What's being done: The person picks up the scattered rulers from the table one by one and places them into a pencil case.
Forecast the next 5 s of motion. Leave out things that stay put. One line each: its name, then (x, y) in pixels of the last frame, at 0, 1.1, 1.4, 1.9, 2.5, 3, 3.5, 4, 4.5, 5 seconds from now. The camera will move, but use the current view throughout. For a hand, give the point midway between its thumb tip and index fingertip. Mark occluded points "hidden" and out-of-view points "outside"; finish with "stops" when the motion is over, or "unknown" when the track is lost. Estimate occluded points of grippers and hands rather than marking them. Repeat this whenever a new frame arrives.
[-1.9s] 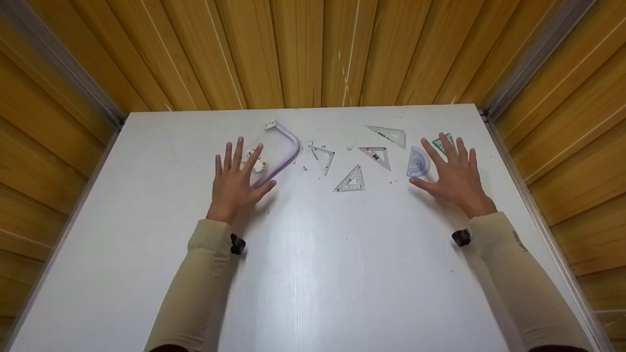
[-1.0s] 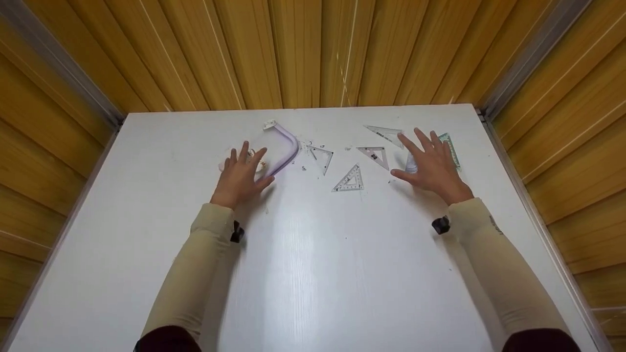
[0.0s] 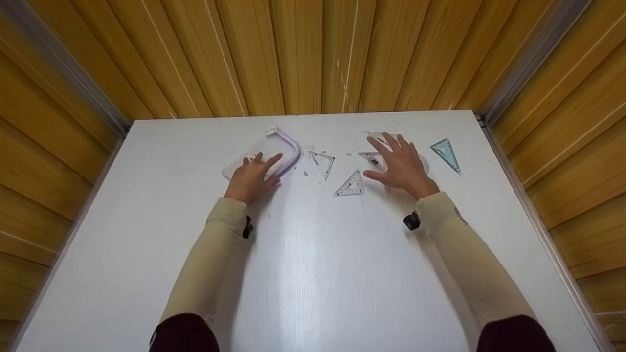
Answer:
left hand: (285, 170) (283, 165) (280, 162) (276, 160) (274, 158) (272, 159) (269, 158) stops

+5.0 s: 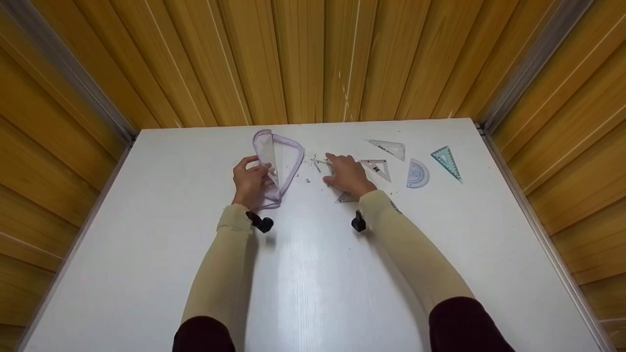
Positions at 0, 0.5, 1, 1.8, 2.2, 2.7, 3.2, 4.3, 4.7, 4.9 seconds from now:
small clear triangle ruler: (325, 168) (326, 168) (331, 168) (341, 168) (345, 163) (345, 159) (337, 152) (305, 150) (295, 155) (291, 157)
right hand: (330, 169) (332, 172) (337, 170) (350, 163) (353, 157) (355, 155) (349, 147) (316, 146) (307, 149) (303, 151)

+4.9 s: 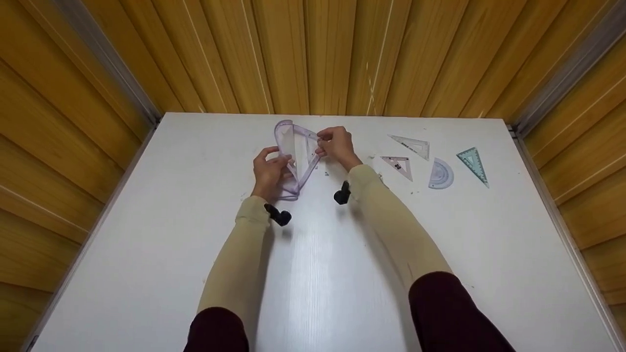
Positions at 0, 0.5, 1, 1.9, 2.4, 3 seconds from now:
right hand: (323, 143) (314, 148) (312, 150) (315, 148) (318, 147) (321, 140)

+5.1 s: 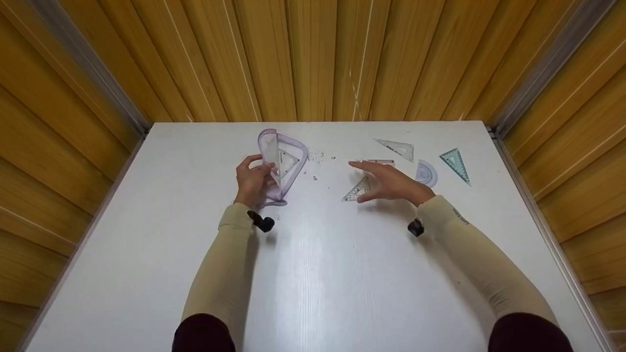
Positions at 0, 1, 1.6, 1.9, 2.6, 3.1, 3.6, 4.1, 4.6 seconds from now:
clear triangle ruler with black protractor markings: (358, 191) (360, 192) (360, 189) (362, 187) (370, 186) (374, 182) (373, 180) (373, 171) (371, 159)
right hand: (358, 186) (365, 193) (365, 192) (367, 193) (376, 182) (380, 177) (381, 177) (383, 167) (383, 160)

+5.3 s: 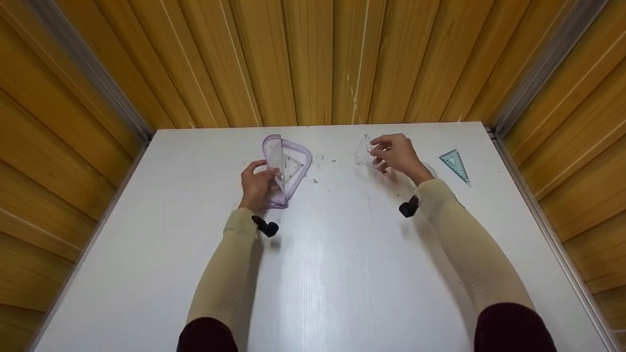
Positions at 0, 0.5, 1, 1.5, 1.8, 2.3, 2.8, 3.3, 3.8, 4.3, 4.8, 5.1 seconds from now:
clear triangle ruler with black protractor markings: (365, 154) (360, 150) (356, 148) (345, 148) (340, 147) (326, 149) (312, 155) (302, 162) (296, 166) stops
right hand: (376, 152) (372, 150) (368, 148) (356, 148) (350, 148) (335, 150) (322, 152) (314, 158) (307, 164) stops

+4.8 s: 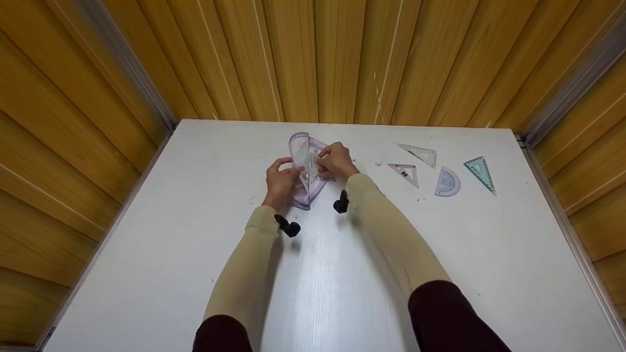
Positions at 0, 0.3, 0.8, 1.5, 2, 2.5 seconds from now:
right hand: (322, 163) (323, 163) (323, 162) (328, 159) (331, 150) (348, 148)

